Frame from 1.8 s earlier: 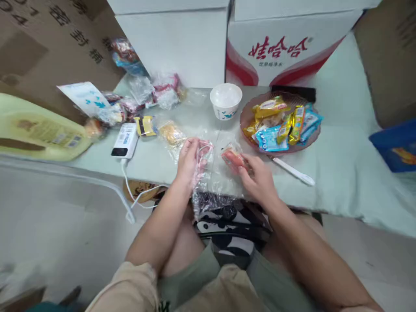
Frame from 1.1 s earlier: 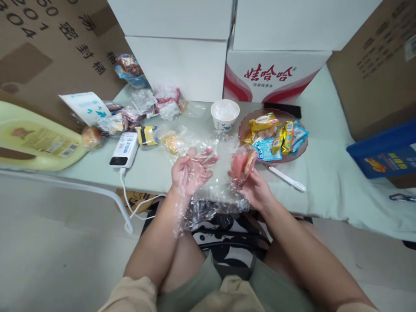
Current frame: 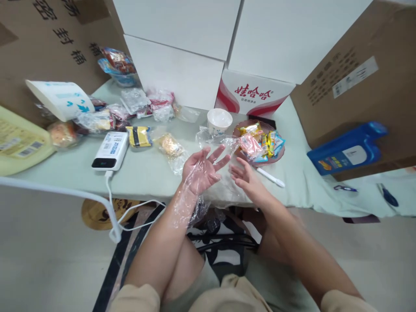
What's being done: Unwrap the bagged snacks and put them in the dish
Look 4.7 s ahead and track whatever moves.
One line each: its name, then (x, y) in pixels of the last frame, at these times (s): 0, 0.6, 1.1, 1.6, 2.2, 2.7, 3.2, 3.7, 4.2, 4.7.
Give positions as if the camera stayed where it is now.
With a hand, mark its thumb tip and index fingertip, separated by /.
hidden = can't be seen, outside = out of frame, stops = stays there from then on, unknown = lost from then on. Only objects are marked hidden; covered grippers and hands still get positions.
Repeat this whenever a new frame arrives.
clear plastic wrap: (196, 184) (236, 183) (239, 179) (232, 183) (246, 209) (223, 199) (226, 166) (234, 196) (233, 176) (235, 175)
left hand: (206, 151)/(213, 151) (214, 158)/(214, 162) (214, 158)/(206, 148) (217, 166)/(212, 155) (226, 172)/(222, 175) (199, 134)/(217, 146) (220, 161)/(223, 159) (225, 177)/(223, 171) (222, 167)/(218, 150) (231, 164)/(229, 161)
right hand: (234, 179)/(235, 161) (276, 171)/(278, 171) (270, 184)/(277, 172) (265, 193)/(261, 193) (278, 226)/(271, 217) (224, 191)/(229, 191) (235, 163)/(232, 173) (248, 175)/(246, 177) (242, 171)/(248, 154) (247, 168)/(246, 167)

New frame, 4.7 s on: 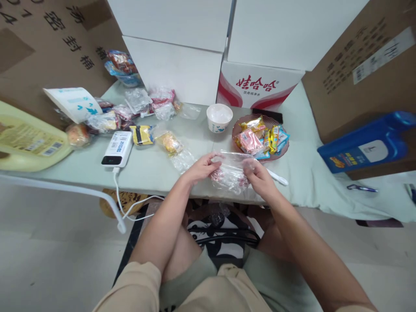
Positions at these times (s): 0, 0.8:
clear plastic wrap: (231, 173) (236, 163)
left hand: (225, 162)/(226, 158) (233, 174)/(228, 158)

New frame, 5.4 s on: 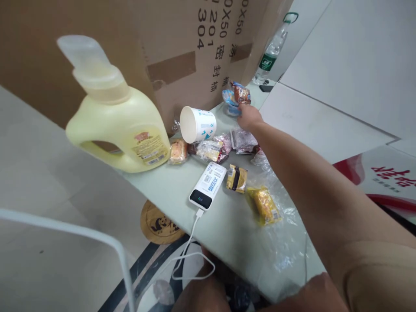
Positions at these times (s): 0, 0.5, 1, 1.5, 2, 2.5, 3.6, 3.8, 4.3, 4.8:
clear plastic bowl: (235, 101) (238, 107) (227, 109) (255, 128) (384, 110) outside outside stops
bunch of blue and red wrapped snacks: (237, 95) (240, 101) (229, 102) (256, 125) (266, 141) stops
yellow snack packet: (264, 205) (264, 205) (264, 205) (264, 205) (264, 205) (264, 205) (273, 229) (276, 235) (300, 258) (332, 274)
clear plastic wrap: (283, 234) (283, 234) (283, 234) (283, 234) (283, 234) (283, 234) (296, 255) (299, 261) (302, 304) outside
right hand: (240, 117)/(237, 110) (237, 117)/(235, 113) (234, 114)/(231, 114) (277, 123)/(280, 127) (400, 155)/outside outside outside outside (343, 308)/(343, 275) outside

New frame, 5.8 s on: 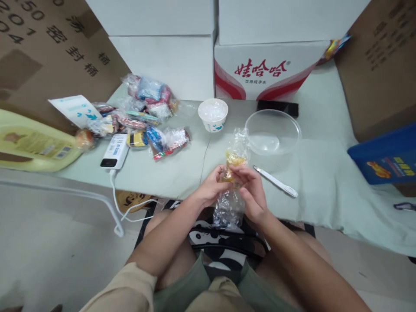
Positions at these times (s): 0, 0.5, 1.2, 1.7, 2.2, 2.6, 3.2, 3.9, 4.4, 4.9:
yellow snack packet: (235, 162) (221, 161) (227, 160) (224, 158) (222, 163) (219, 150) (229, 166) (238, 176) (240, 180) (233, 165)
clear plastic wrap: (232, 189) (220, 185) (224, 178) (222, 175) (219, 180) (220, 165) (235, 177) (239, 185) (247, 184) (232, 170)
white paper cup with blue print: (213, 115) (210, 112) (322, 102) (318, 79) (318, 80) (316, 63) (316, 63) (316, 63) hidden hidden
left hand: (237, 184)/(229, 172) (223, 178)/(217, 167) (227, 174)/(222, 165) (223, 171)/(219, 162) (218, 174)/(215, 164) (217, 161)/(216, 153) (233, 185)/(235, 162) (227, 184)/(243, 177) (245, 187)/(246, 173) (231, 175)/(232, 158)
right hand: (241, 190)/(238, 176) (206, 125)/(203, 117) (329, 106)/(332, 101) (314, 111)/(318, 111) (297, 97)/(303, 101) (290, 145)/(282, 141) (233, 184)/(234, 187) (242, 181)/(257, 157) (245, 181)/(262, 154) (236, 181)/(225, 169)

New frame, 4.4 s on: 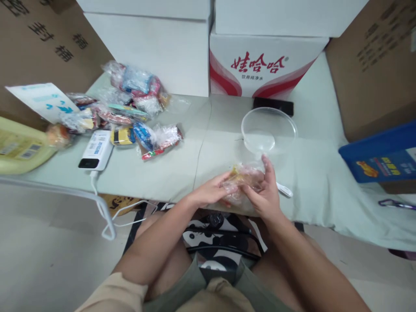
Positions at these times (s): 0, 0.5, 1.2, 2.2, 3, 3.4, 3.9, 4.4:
yellow snack packet: (237, 180) (232, 164) (204, 153) (191, 137) (211, 145) (193, 137) (201, 147) (219, 167)
clear plastic wrap: (243, 184) (226, 170) (187, 160) (176, 139) (211, 149) (191, 137) (200, 148) (212, 169)
white utility knife: (283, 190) (283, 190) (283, 190) (283, 190) (228, 155) (237, 164) (240, 163) (234, 171)
left hand: (242, 188)/(242, 173) (228, 177)/(228, 157) (186, 165)/(189, 152) (188, 148)/(187, 133) (217, 157)/(213, 141) (198, 142)/(179, 126) (201, 153)/(187, 134) (191, 152)/(186, 146)
right hand: (242, 181)/(260, 154) (232, 182)/(221, 170) (49, 125)/(40, 126) (240, 137)/(231, 130) (233, 162)/(227, 171) (240, 168)/(237, 169) (252, 173)/(245, 163) (247, 168)/(247, 164)

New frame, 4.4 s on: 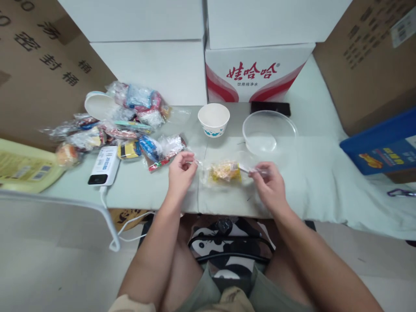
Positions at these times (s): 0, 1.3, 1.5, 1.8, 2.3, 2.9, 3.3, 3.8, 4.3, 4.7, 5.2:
yellow snack packet: (225, 172) (224, 168) (253, 137) (264, 136) stops
clear plastic wrap: (220, 175) (214, 187) (227, 183) (215, 180) (220, 176) (219, 173) (219, 176) (216, 186) (224, 200) (227, 198) (227, 184)
left hand: (198, 160)/(192, 155) (201, 171)/(200, 177) (203, 173)/(202, 178) (198, 172)/(191, 158) (203, 200)/(205, 203) (186, 172)/(185, 178) (180, 164)/(180, 171) (187, 166)/(185, 159) (219, 191)/(218, 176) (196, 168)/(204, 163) (216, 182)/(215, 173)
right hand: (253, 171)/(253, 167) (234, 177)/(228, 166) (260, 154)/(260, 145) (247, 187)/(241, 177) (253, 203)/(259, 194) (258, 185)/(262, 164) (254, 170)/(265, 152) (252, 190)/(247, 165) (228, 196)/(226, 171) (228, 182)/(232, 184) (234, 180)/(236, 174)

